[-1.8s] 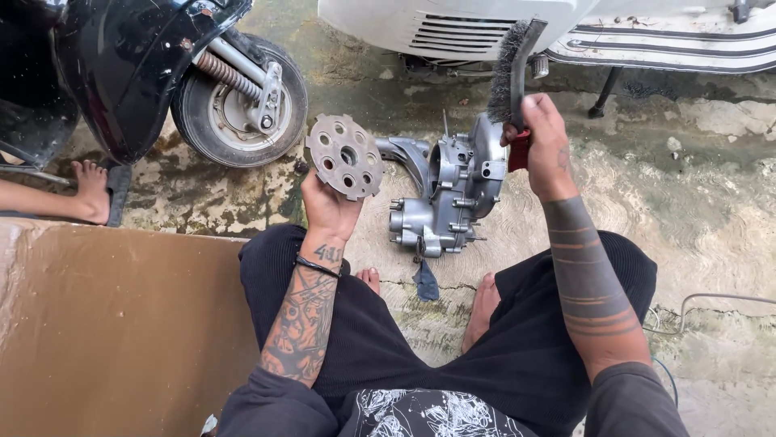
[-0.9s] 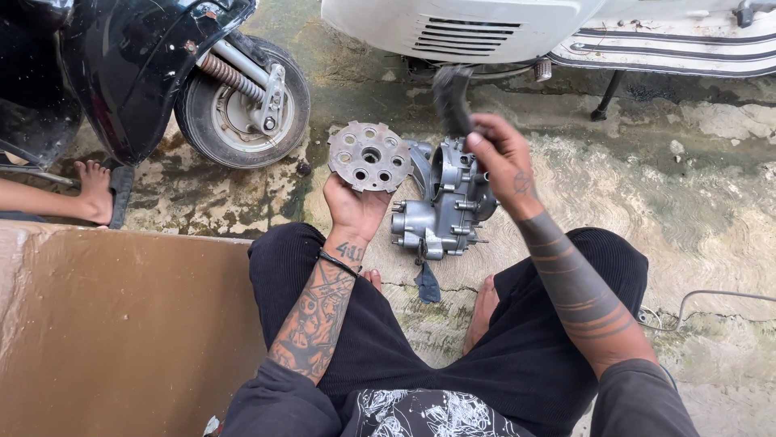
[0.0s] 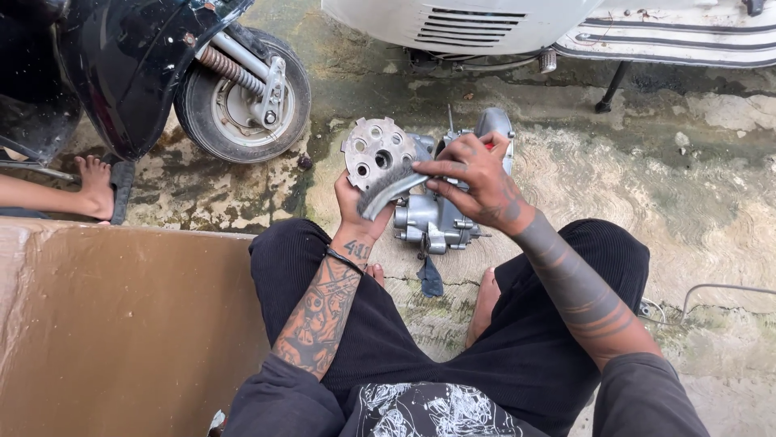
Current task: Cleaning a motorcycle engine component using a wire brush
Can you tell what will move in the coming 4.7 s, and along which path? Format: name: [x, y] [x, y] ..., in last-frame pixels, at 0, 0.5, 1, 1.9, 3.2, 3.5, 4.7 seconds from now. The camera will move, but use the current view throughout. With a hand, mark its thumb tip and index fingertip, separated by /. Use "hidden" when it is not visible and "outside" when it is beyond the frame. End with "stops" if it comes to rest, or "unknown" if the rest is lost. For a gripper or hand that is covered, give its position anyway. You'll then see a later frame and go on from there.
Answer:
round metal clutch plate with holes: [381, 157] [385, 162] [392, 171] stops
wire brush with red handle: [412, 177] [442, 139] [412, 202] [447, 150] [454, 152] [444, 169] [425, 197]
left hand: [360, 158]/[380, 145] [364, 162]/[387, 151] [368, 173]/[391, 165] [370, 171]/[398, 161] [381, 172]/[396, 163] stops
right hand: [428, 178]/[417, 161] [448, 156]/[444, 142] [426, 198]/[420, 183] [453, 164]/[450, 150] [460, 157]/[463, 150] [448, 173]/[450, 166] [438, 186]/[442, 180]

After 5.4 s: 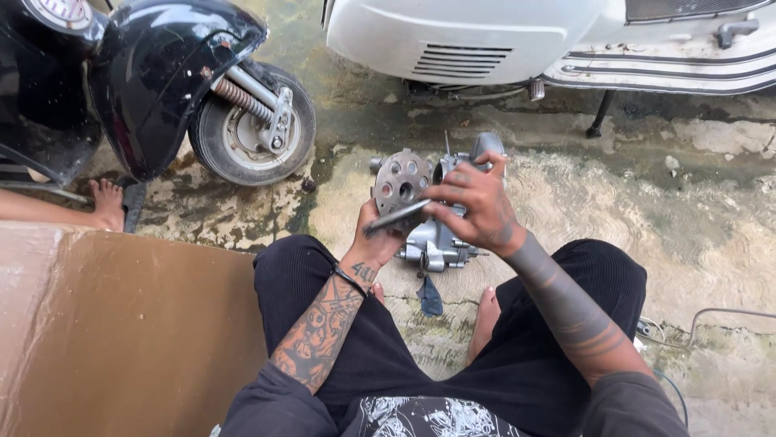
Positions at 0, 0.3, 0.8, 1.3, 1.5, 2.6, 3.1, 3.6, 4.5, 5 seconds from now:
round metal clutch plate with holes: [404, 189] [408, 201] [396, 195] [399, 201] [399, 203] [396, 202] [398, 204] [400, 207] [398, 206] [400, 213]
wire brush with red handle: [415, 209] [446, 163] [422, 176] [417, 201] [423, 186] [436, 169] [404, 223] [430, 181] [403, 230] [426, 189]
left hand: [387, 187]/[406, 184] [393, 193]/[407, 188] [380, 193]/[400, 190] [384, 200]/[399, 202] [382, 204]/[398, 202] [381, 202]/[397, 207] [383, 200]/[398, 203] [381, 205]/[399, 205] [384, 202]/[400, 205] [383, 209]/[404, 202]
right hand: [429, 197]/[432, 191] [456, 166]/[455, 158] [432, 178]/[432, 171] [422, 201]/[424, 192] [429, 192]/[432, 184] [442, 176]/[445, 168] [419, 211]/[422, 202] [440, 187]/[442, 177] [417, 220]/[417, 207] [437, 189]/[435, 180]

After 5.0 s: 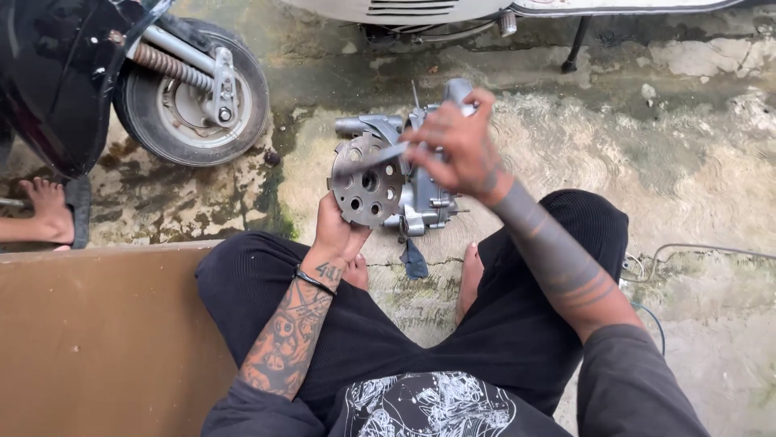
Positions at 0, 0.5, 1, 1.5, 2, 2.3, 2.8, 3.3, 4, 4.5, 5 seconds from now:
round metal clutch plate with holes: [367, 181] [371, 180] [363, 175] [372, 182] [361, 176] [359, 176] [360, 165] [367, 168] [358, 168] [355, 164] [365, 170]
wire brush with red handle: [390, 153] [388, 162] [366, 202] [401, 135] [367, 210] [386, 169] [381, 180] [403, 136] [403, 124] [377, 184] [387, 150]
left hand: [348, 179]/[370, 168] [343, 174]/[371, 172] [347, 167]/[370, 162] [351, 172]/[372, 168] [340, 177]/[357, 178] [342, 171]/[363, 172] [341, 162]/[359, 162] [353, 170]/[365, 175] [338, 164]/[355, 167] [329, 168]/[354, 161] [347, 174]/[368, 163]
right hand: [403, 153]/[400, 141] [394, 168]/[395, 156] [381, 191]/[383, 177] [405, 145]/[410, 131] [383, 195]/[384, 182] [397, 171]/[398, 159] [391, 167]/[395, 159] [407, 146]/[408, 135] [402, 134]/[405, 126] [384, 178]/[380, 167] [397, 155]/[396, 145]

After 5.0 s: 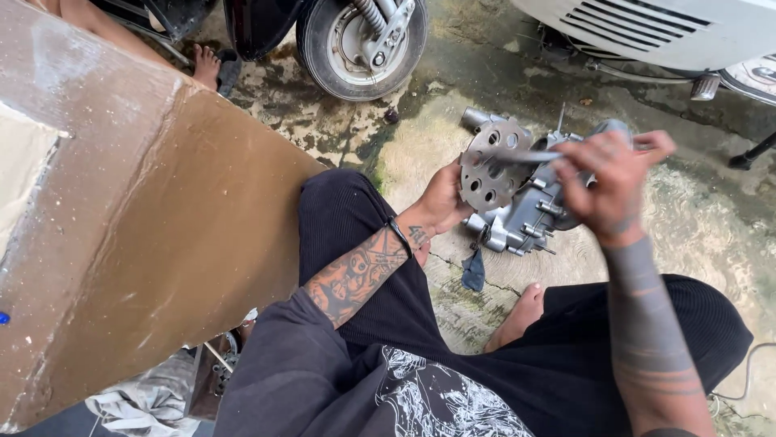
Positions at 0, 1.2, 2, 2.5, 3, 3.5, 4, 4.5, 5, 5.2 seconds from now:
round metal clutch plate with holes: [495, 166] [488, 170] [483, 175] [476, 179] [475, 175] [470, 168] [461, 162] [452, 155] [474, 169] [472, 177]
wire brush with red handle: [536, 157] [480, 213] [521, 172] [474, 213] [529, 161] [483, 203] [502, 191] [528, 166] [470, 211] [530, 165]
left hand: [476, 162]/[500, 161] [479, 163]/[491, 170] [476, 158]/[486, 171] [463, 166]/[488, 177] [466, 158]/[483, 165] [455, 164]/[477, 166] [442, 157]/[464, 157] [430, 154]/[454, 146] [461, 166]/[483, 168] [456, 174]/[475, 175]
right hand: [545, 166]/[546, 156] [504, 201]/[507, 195] [534, 179]/[534, 167] [497, 203]/[500, 194] [532, 174]/[539, 161] [510, 196]/[510, 183] [513, 196]/[514, 185] [536, 177]/[540, 165] [508, 200]/[504, 188] [538, 176]/[543, 163]

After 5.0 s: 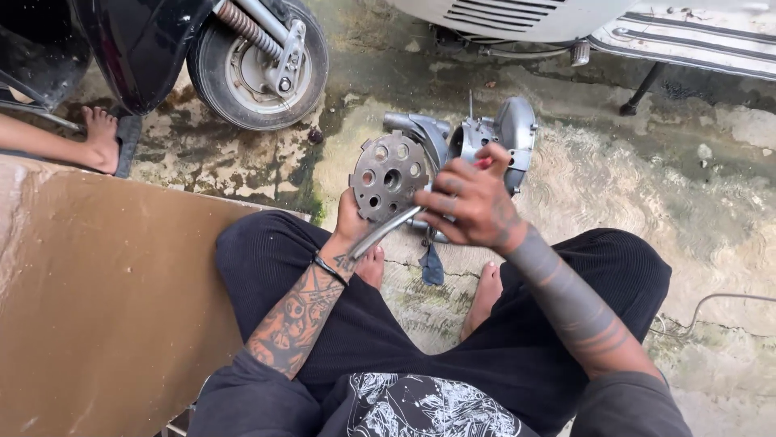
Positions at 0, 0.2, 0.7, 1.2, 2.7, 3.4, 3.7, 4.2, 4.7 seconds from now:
round metal clutch plate with holes: [390, 178] [397, 183] [406, 184] [416, 189] [341, 142] [360, 153] [368, 156] stops
wire brush with red handle: [399, 218] [442, 161] [423, 188] [446, 158] [480, 105] [448, 152] stops
left hand: [377, 178]/[398, 176] [381, 184]/[399, 181] [392, 171]/[412, 172] [399, 180]/[415, 178] [325, 159]/[331, 129] [338, 161]/[342, 142] [350, 165]/[351, 144] stops
right hand: [430, 200]/[425, 189] [451, 170]/[454, 157] [438, 185]/[439, 174] [448, 167]/[451, 154] [498, 132]/[485, 115] [468, 157]/[459, 146] [468, 157]/[460, 147] [469, 154]/[462, 144] [471, 152]/[464, 144]

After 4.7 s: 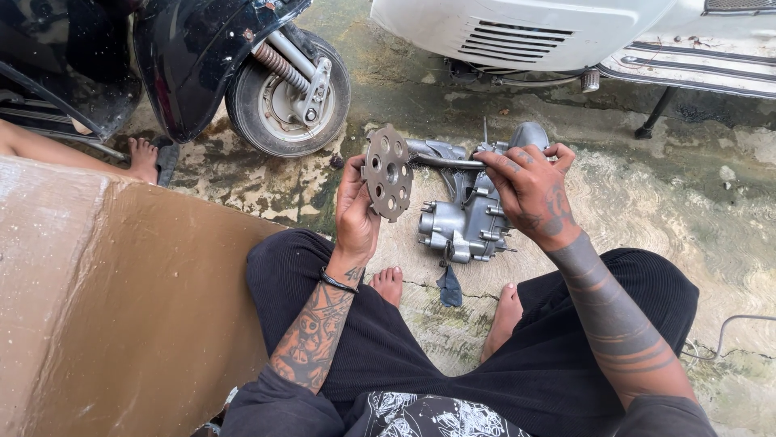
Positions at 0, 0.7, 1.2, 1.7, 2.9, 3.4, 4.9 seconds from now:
round metal clutch plate with holes: [388, 172] [389, 172] [382, 169] [379, 168] [417, 183] [414, 186] [384, 195]
wire brush with red handle: [466, 164] [466, 163] [465, 164] [461, 168] [467, 142] [451, 177] [602, 193]
left hand: [371, 177]/[372, 162] [369, 178]/[371, 164] [365, 176]/[368, 156] [361, 174]/[362, 156] [400, 191]/[402, 175] [402, 191]/[405, 177] [357, 189]/[381, 178]
right hand: [486, 167]/[479, 160] [486, 166]/[479, 158] [485, 166]/[478, 158] [483, 169]/[478, 161] [488, 171]/[474, 157] [474, 186]/[463, 170] [616, 222]/[612, 200]

